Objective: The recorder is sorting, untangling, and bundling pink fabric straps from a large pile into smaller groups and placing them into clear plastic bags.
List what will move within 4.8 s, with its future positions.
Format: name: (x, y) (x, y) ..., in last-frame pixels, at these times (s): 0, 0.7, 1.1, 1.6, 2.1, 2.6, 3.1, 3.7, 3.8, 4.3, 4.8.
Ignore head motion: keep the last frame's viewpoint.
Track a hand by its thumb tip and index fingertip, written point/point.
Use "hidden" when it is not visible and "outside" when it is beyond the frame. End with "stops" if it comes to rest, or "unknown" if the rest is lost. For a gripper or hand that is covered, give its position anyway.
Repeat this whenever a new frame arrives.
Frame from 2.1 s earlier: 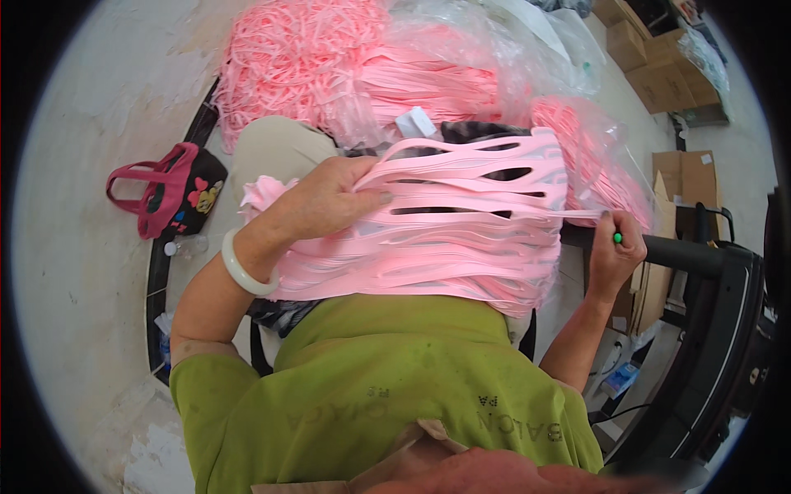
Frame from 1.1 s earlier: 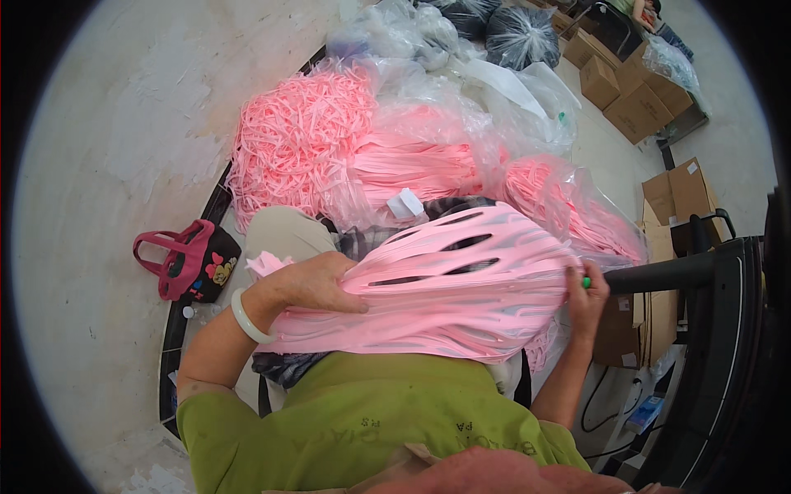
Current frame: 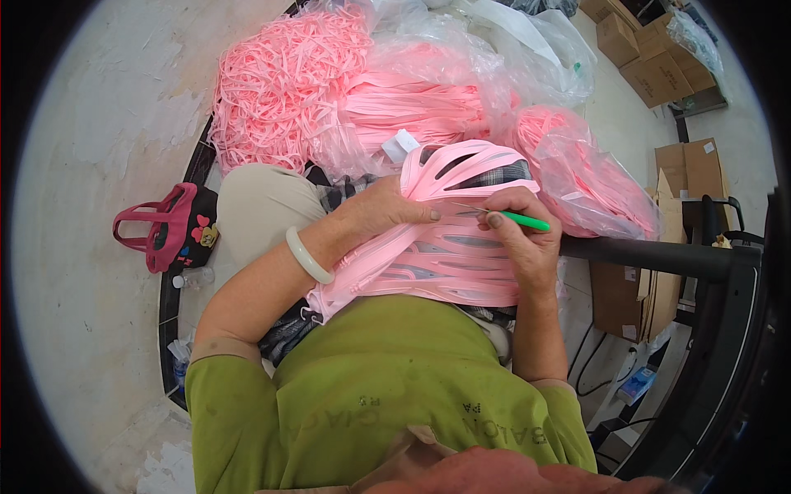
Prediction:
bundle of pink fabric straps: (439, 222) (438, 227) (438, 229) (440, 230) (444, 232) (441, 233) (440, 237) (446, 239) (447, 241) (453, 233) (453, 228)
green-handled pick tool: (517, 219) (521, 225) (519, 232) (499, 252) (560, 249) (532, 241) (513, 245) (515, 276) (514, 279) (588, 208) (570, 244)
left hand: (442, 216)/(447, 192) (450, 208)/(462, 184) (451, 209)/(462, 186) (455, 210)/(460, 188) (450, 212)/(463, 194) (451, 215)/(467, 198) (452, 223)/(465, 196) (459, 231)/(480, 204) (461, 230)/(480, 212) (445, 220)/(463, 180) (430, 217)/(441, 201)
right hand: (493, 213)/(490, 207) (484, 215)/(481, 205) (481, 220)/(478, 212) (471, 223)/(471, 216) (518, 231)/(516, 222) (489, 228)/(487, 217) (484, 220)/(482, 213) (476, 233)/(492, 221) (481, 230)/(492, 224) (583, 200)/(587, 207) (555, 231)/(549, 245)

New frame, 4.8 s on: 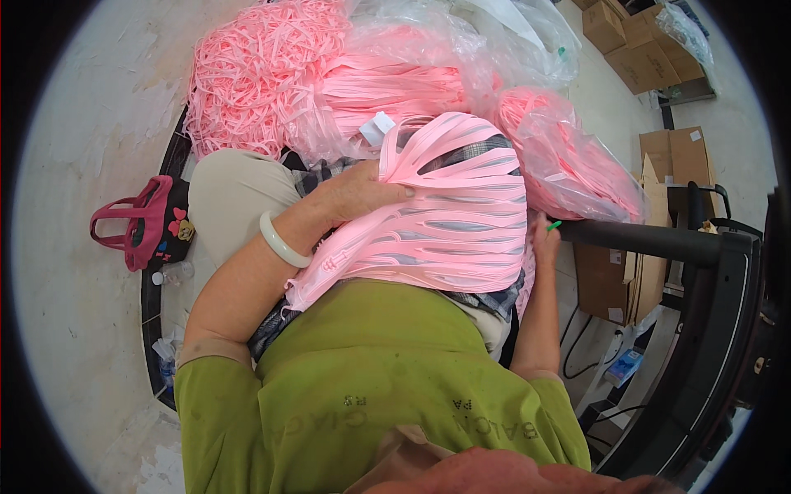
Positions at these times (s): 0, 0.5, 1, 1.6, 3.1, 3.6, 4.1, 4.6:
bundle of pink fabric straps: (433, 210) (432, 224) (428, 225) (432, 226) stops
green-handled pick tool: (554, 226) (500, 267) (502, 261) (534, 272) (599, 236) (511, 260) (505, 267) (578, 304)
left hand: (409, 199)/(420, 182) (427, 216)/(437, 181) (427, 217)/(439, 183) (430, 221)/(446, 192) (422, 228)/(431, 206) (427, 232)/(440, 209) (431, 233)/(443, 211) (440, 243)/(460, 204)
right hand: (539, 214)/(533, 227) (459, 237)/(456, 236) (462, 230)/(458, 230) (499, 223)/(498, 229) (591, 215)/(572, 218) (472, 237)/(463, 228) (467, 241)/(461, 236) (554, 259)/(537, 258)

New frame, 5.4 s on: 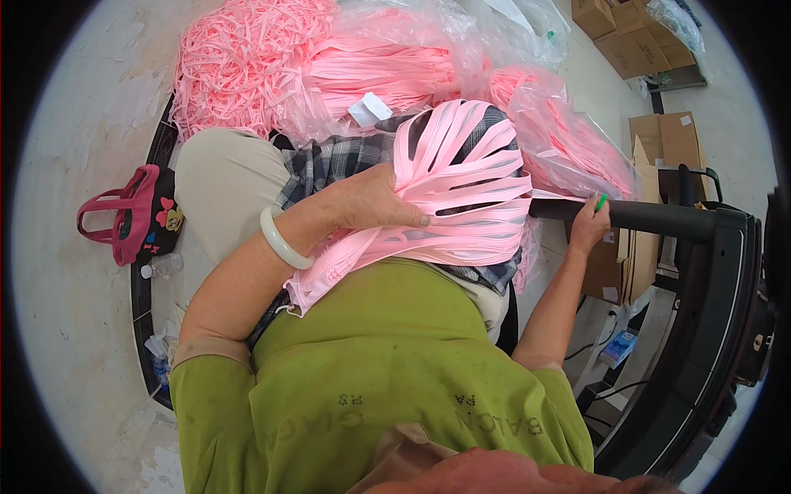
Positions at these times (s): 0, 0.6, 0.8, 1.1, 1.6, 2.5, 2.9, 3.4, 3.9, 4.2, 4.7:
green-handled pick tool: (601, 201) (598, 217) (571, 238) (513, 245) (520, 247) (548, 273) (478, 254) (553, 200) (562, 224) (561, 221) (544, 182)
left hand: (427, 229)/(440, 188) (429, 238)/(439, 192) (430, 233)/(438, 193) (432, 224)/(438, 190) (431, 221)/(437, 194) (436, 227)/(448, 191) (446, 230)/(463, 191) (443, 225)/(455, 189) (437, 243)/(455, 192) (437, 245)/(451, 199) (445, 209)/(456, 181)
right hand: (593, 193)/(592, 199) (588, 200)/(572, 203) (560, 219)/(539, 218) (489, 231)/(477, 230) (499, 230)/(484, 231) (506, 242)/(507, 240) (447, 244)/(466, 230) (546, 184)/(549, 194) (559, 219)/(560, 227) (551, 212)/(544, 221) (526, 176)/(517, 177)

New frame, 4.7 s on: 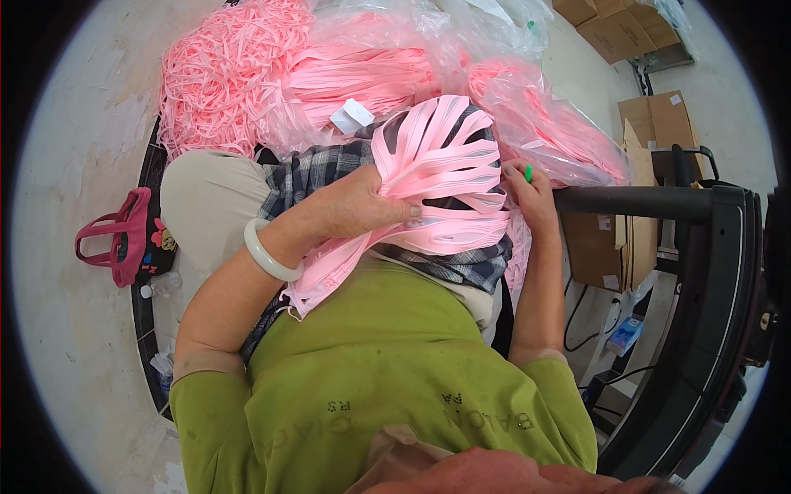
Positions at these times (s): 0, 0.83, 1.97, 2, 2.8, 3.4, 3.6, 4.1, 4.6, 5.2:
bundle of pink fabric straps: (426, 191) (429, 191) (429, 204) (429, 204) (428, 200) (440, 162) (453, 138) (422, 169) stops
green-handled pick tool: (528, 173) (492, 274) hidden hidden (520, 201) (541, 210) (596, 210) (595, 224) (520, 207) (515, 217)
left hand: (420, 211)/(432, 181) (418, 208)/(429, 191) (418, 254)/(435, 205) (418, 253)/(435, 206) (423, 241)/(437, 200) (452, 174)/(468, 128) (444, 143)/(450, 106) (434, 204)/(441, 152) (427, 186)/(438, 154) (427, 186)/(439, 154)
right hand: (509, 169)/(500, 170) (475, 257)/(478, 243) (484, 181)/(476, 175) (484, 181)/(478, 175) (502, 205)/(492, 197) (527, 201)/(520, 194) (581, 183)/(579, 173) (589, 199)/(564, 198) (486, 188)/(475, 179) (482, 196)/(476, 190)

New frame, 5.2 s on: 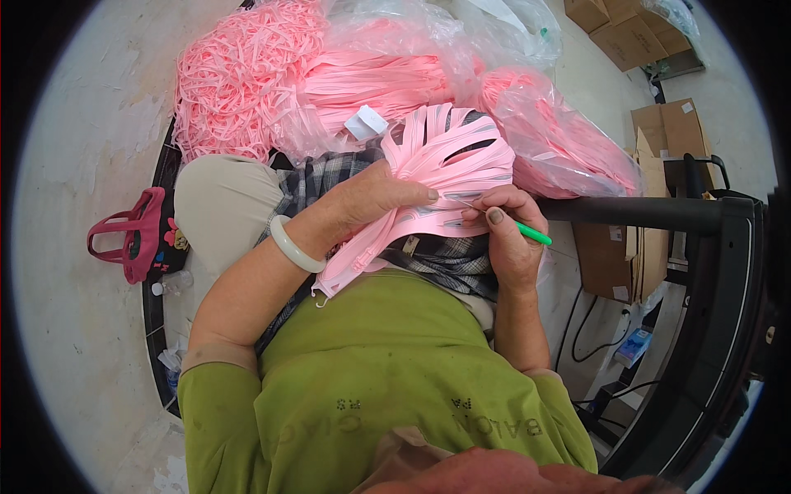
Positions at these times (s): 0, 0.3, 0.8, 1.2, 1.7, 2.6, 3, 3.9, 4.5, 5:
bundle of pink fabric straps: (433, 179) (432, 179) (432, 180) (434, 182) (434, 183) (438, 193) (436, 197) stops
green-handled pick tool: (524, 230) (523, 231) (516, 241) (518, 250) (495, 249) (592, 259) (536, 264) (497, 275) (513, 280) (498, 263)
left hand: (438, 197)/(451, 165) (439, 198)/(452, 167) (438, 201)/(450, 167) (442, 205)/(455, 164) (441, 208)/(462, 179) (422, 243)/(437, 195) (431, 241)/(447, 193) (431, 238)/(452, 197) (445, 241)/(463, 200) (447, 239)/(465, 203)
right hand: (491, 208)/(486, 202) (489, 209)/(483, 203) (475, 214)/(472, 208) (491, 215)/(492, 208) (479, 216)/(479, 207) (586, 248)/(582, 257) (559, 250)/(517, 245) (484, 256)/(466, 257) (492, 254)/(494, 250) (467, 243)/(472, 245)

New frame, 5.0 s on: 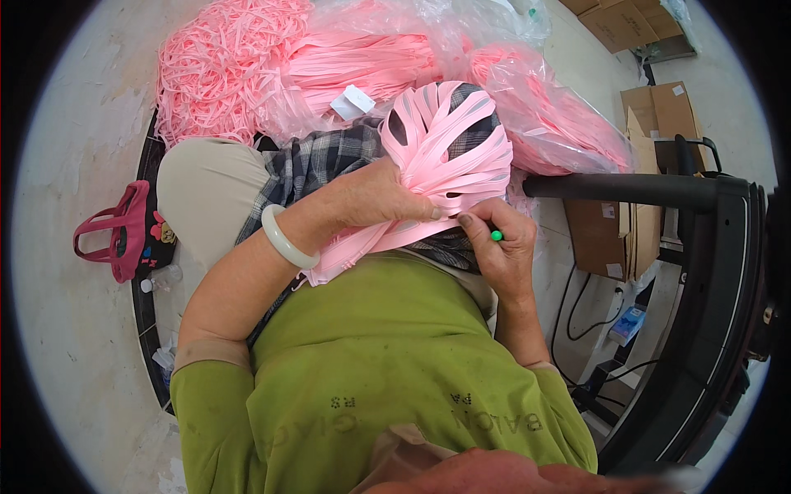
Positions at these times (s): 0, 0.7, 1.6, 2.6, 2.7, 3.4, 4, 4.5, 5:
bundle of pink fabric straps: (433, 173) (427, 168) (482, 101) (342, 211) (344, 219) (357, 230) (372, 237) (373, 264) (365, 263)
green-handled pick tool: (496, 236) (628, 215) (489, 236) (519, 309) (543, 308) (645, 331) (662, 318) (308, 84) (306, 152)
dark plaid cloth: (435, 247) (435, 247) (466, 205) (398, 109) (398, 109) (398, 109) (398, 109) (398, 109) (305, 213)
left hand: (443, 211)/(459, 175) (413, 210)/(430, 159) (535, 112)/(533, 103) (271, 268)/(297, 215) (264, 277)/(284, 232) (277, 280)/(274, 250) (299, 308)/(297, 269) (306, 314)/(304, 278) (307, 313)/(306, 278)
right hand: (463, 216)/(468, 218) (608, 188)/(601, 194) (472, 233)/(454, 214) (519, 301)/(507, 288) (525, 310)/(511, 300) (677, 433)/(678, 391) (722, 344)/(700, 333) (305, 101)/(291, 99) (307, 170)/(304, 171)

